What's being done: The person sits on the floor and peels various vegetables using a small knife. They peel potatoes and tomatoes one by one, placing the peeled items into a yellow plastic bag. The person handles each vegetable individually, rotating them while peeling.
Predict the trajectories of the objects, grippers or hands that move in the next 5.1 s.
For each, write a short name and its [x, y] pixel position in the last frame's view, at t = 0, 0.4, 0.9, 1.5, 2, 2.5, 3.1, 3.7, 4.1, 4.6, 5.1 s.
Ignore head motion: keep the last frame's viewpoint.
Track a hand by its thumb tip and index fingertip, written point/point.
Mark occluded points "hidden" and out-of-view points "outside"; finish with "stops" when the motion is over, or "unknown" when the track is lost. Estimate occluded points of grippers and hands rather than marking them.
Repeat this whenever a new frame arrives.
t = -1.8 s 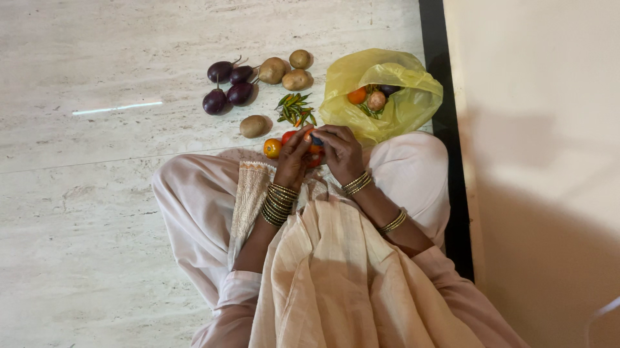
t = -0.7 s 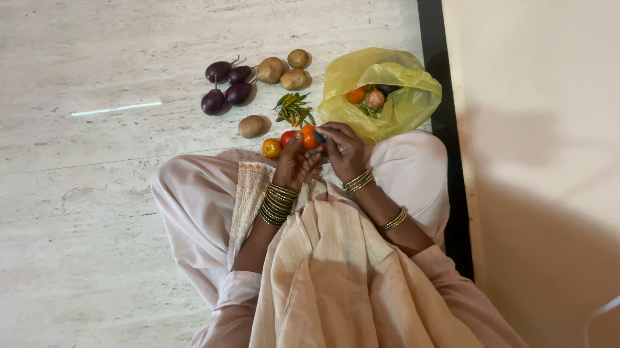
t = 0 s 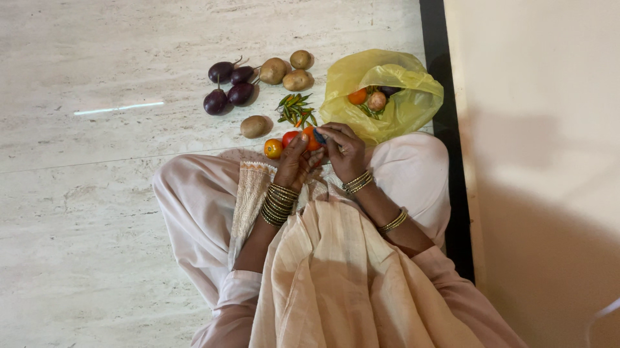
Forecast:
small blue hand tool: [320, 137] [319, 139] [320, 134] [341, 123] [362, 110] [377, 96] [376, 94] [311, 142] stops
red-orange tomato: [311, 138] [306, 134] [296, 132] [296, 148] [292, 152] [287, 149] stops
pale pink onion: [377, 101] [377, 101] [377, 101] [377, 101] [377, 101] hidden hidden [306, 141] stops
left hand: [303, 136]/[312, 133] [298, 135]/[308, 133] [289, 132]/[294, 126] [320, 157]/[306, 139] [302, 162]/[291, 138] [358, 114]/[359, 99] [375, 96]/[364, 87] [299, 140]/[309, 137] [299, 143]/[308, 135] stops
right hand: [329, 136]/[320, 126] [326, 136]/[319, 127] [329, 132]/[323, 123] [346, 122]/[343, 113] [366, 108]/[367, 100] [381, 95]/[382, 87] [381, 93]/[380, 83] [322, 143]/[314, 131] [321, 149]/[310, 137] [323, 144]/[313, 133] [319, 147]/[309, 135]

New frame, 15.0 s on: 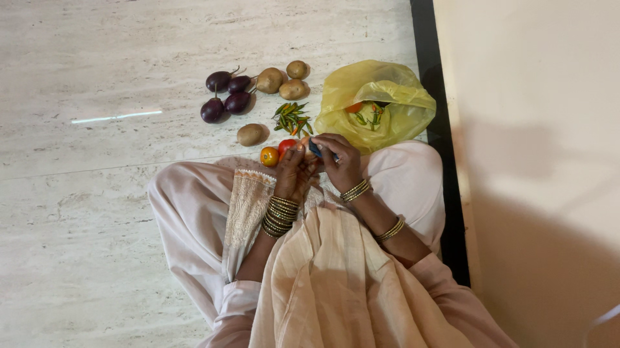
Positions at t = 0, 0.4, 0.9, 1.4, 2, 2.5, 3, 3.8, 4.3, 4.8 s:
small blue hand tool: [315, 148] [314, 149] [315, 149] [316, 148] [316, 152] [317, 150] [326, 143] [331, 139] [331, 140] [333, 149]
pale pink onion: [307, 147] [306, 148] [306, 148] [307, 148] [304, 149] [308, 151] [317, 156] hidden hidden [319, 151]
left hand: [298, 145]/[306, 142] [299, 145]/[305, 141] [303, 149]/[308, 142] [302, 148]/[306, 138] [304, 149]/[303, 138] [300, 147]/[305, 136] [321, 157]/[316, 142] [327, 167]/[326, 150] [246, 128]/[239, 114] [320, 157]/[318, 140]
right hand: [321, 145]/[314, 138] [322, 146]/[314, 139] [323, 146]/[315, 139] [322, 146]/[315, 139] [322, 150]/[314, 142] [323, 146]/[316, 139] [331, 139]/[325, 132] [336, 135]/[332, 129] [335, 138]/[332, 131] [336, 145]/[332, 140]

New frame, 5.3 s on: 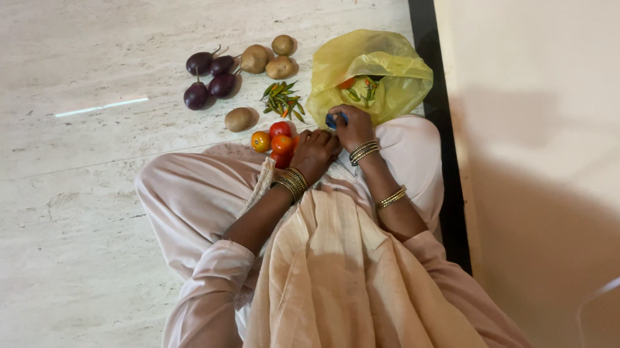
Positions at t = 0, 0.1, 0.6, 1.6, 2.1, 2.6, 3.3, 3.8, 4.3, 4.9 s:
small blue hand tool: [332, 120] [334, 119] [363, 85] [302, 141] [301, 149] [309, 138] [298, 148] [301, 147] [310, 139] [313, 142]
orange tomato: [346, 83] [346, 83] [351, 77] [295, 136] [293, 139] [303, 145] [291, 140] [289, 140] [299, 144] [294, 142]
left hand: [336, 155]/[336, 141] [339, 155]/[338, 137] [345, 99]/[348, 76] [295, 140]/[298, 125] [290, 142]/[297, 128] [299, 145]/[298, 132] [290, 141]/[295, 129] [279, 138]/[292, 129] [290, 141]/[301, 130] [290, 140]/[297, 128]
right hand: [336, 116]/[332, 111] [337, 114]/[334, 110] [368, 84]/[367, 75] [314, 139]/[303, 131] [315, 148]/[301, 137] [318, 140]/[308, 129] [311, 147]/[298, 137] [310, 145]/[298, 137] [320, 138]/[309, 129] [317, 138]/[308, 131]

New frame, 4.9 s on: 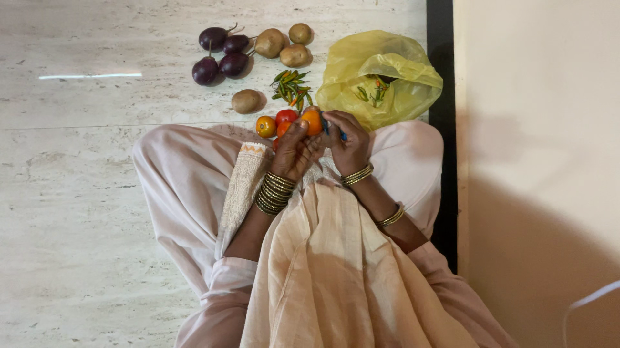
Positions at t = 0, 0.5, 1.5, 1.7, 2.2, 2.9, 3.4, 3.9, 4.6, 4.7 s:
small blue hand tool: [327, 127] [313, 129] [317, 128] [314, 129] [304, 134] [325, 124] [319, 128] [320, 126] hidden hidden
orange tomato: [311, 123] [304, 120] [308, 128] [306, 128] [304, 122] [312, 128] [307, 126] [270, 115] [263, 128] [262, 128]
left hand: [303, 123]/[310, 113] [293, 122]/[307, 117] [300, 126]/[309, 116] [297, 124]/[307, 116] [292, 122]/[301, 114] [301, 124]/[311, 114] [296, 122]/[308, 113] [267, 113]/[264, 106] [272, 149]/[263, 131] [271, 151]/[263, 133]
right hand: [331, 124]/[325, 115] [323, 132]/[316, 122] [324, 127]/[318, 117] [321, 130]/[314, 120] [315, 135]/[305, 125] [330, 123]/[321, 113] [324, 125]/[317, 117] [324, 125]/[319, 117] [298, 177]/[287, 171] [298, 178]/[286, 171]

